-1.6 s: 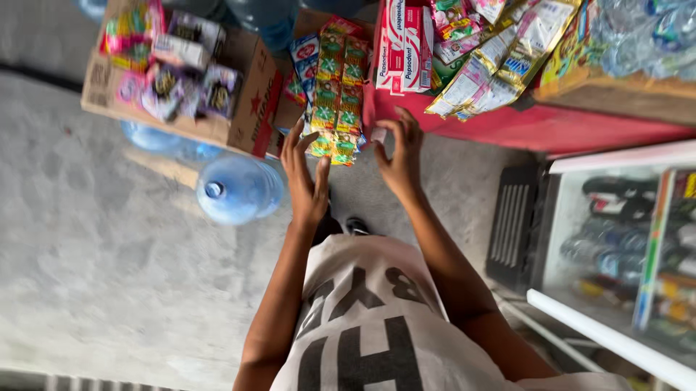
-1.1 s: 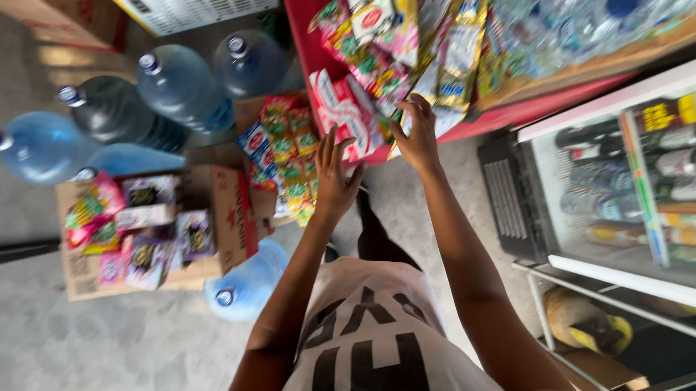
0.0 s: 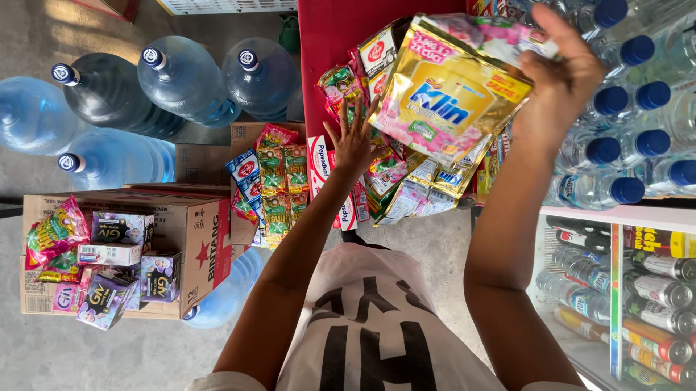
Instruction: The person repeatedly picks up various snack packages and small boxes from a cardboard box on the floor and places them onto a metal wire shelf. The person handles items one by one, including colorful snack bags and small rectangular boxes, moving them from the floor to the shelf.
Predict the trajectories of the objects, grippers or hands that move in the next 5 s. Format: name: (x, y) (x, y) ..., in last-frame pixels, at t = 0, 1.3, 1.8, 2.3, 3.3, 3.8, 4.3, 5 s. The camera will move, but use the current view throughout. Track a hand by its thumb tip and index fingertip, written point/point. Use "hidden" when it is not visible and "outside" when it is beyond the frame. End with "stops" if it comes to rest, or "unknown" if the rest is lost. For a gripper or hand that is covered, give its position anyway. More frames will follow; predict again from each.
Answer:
gold and pink So Klin sachet strip: (451, 109) (550, 244) (554, 330) outside outside outside outside outside
left hand: (386, 155)/(375, 104) (382, 181)/(390, 132) (382, 178)/(390, 130) (389, 160)/(381, 130) outside outside outside outside
right hand: (524, 64)/(544, 14) outside unknown

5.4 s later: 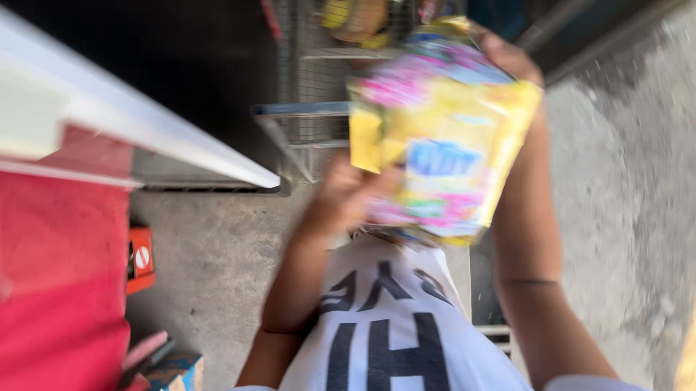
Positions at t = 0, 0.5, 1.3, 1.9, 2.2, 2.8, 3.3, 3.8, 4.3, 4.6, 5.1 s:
gold and pink So Klin sachet strip: (440, 147) (236, 155) (384, 155) (430, 125) (424, 133) (424, 130) (449, 113) stops
left hand: (386, 176)/(395, 165) (258, 150)/(265, 115) (411, 135)/(410, 124) (464, 106)/(450, 102) (440, 89)/(424, 88) unknown
right hand: (495, 46)/(457, 34) (362, 109)/(382, 81) (403, 177)/(406, 164) (464, 163)/(463, 160) (465, 155)/(466, 150) (482, 116)/(484, 122) (457, 148)/(471, 149) (249, 287)/(243, 276) outside outside outside

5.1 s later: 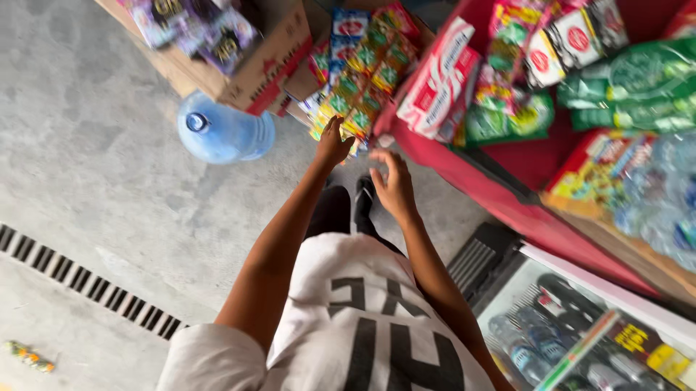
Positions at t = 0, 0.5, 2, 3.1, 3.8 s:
green and gold Rinso sachet strip: (368, 81) (368, 81) (374, 197) (425, 283) (382, 344)
blue Lifebuoy sachet strip: (346, 38) (346, 38) (303, 117) (361, 82) (361, 82)
left hand: (355, 137)/(343, 115) (345, 121)/(322, 99) (312, 128)/(311, 114) (339, 178)/(355, 168) outside
right hand: (374, 169)/(375, 156) (377, 149)/(379, 137) (410, 188)/(408, 171) (459, 321)/(465, 322) outside

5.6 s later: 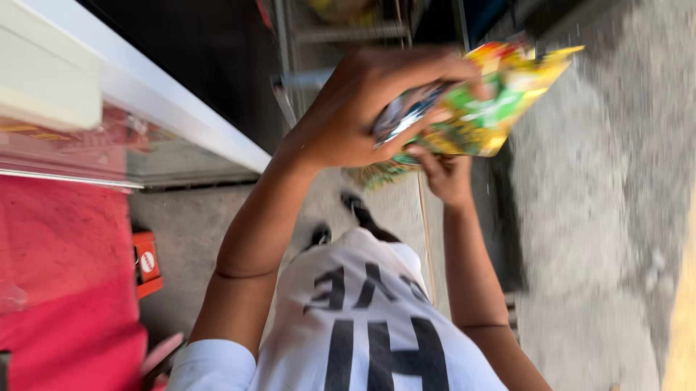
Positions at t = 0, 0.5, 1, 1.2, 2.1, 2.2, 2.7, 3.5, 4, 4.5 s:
green and gold Rinso sachet strip: (478, 109) (414, 98) (383, 93) (387, 113) (392, 117) (383, 120) (379, 142) (376, 102) (402, 102) (400, 108)

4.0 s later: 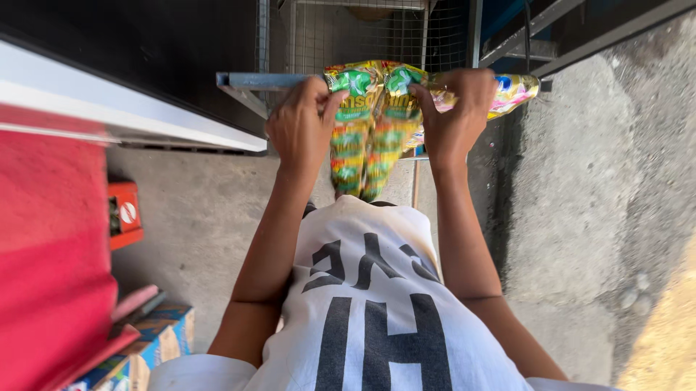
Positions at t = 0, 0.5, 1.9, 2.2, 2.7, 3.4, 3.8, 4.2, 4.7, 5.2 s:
green and gold Rinso sachet strip: (372, 114) (369, 120) (403, 75) (365, 96) stops
blue Lifebuoy sachet strip: outside outside outside outside outside outside (22, 388) outside outside outside
left hand: (347, 93)/(321, 88) (351, 97)/(343, 69) (325, 114)/(314, 106) (225, 218)/(178, 225) outside outside outside outside outside outside
right hand: (413, 81)/(447, 83) (414, 95)/(429, 76) (405, 129)/(425, 121) (282, 199)/(270, 176) outside outside outside/(36, 386) outside outside outside

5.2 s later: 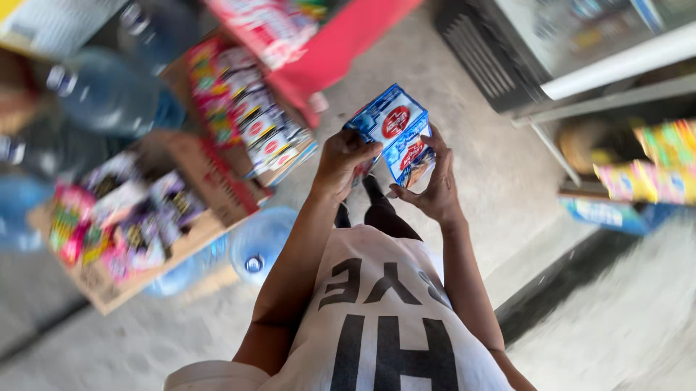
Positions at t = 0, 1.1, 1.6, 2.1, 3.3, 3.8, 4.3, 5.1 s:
blue Lifebuoy sachet strip: (394, 133) outside outside outside outside outside outside outside
left hand: (378, 148)/(375, 131) outside outside outside outside outside outside (530, 147)/(498, 141)
right hand: (387, 187)/(424, 135) outside outside outside outside outside outside (550, 150)/(546, 133)

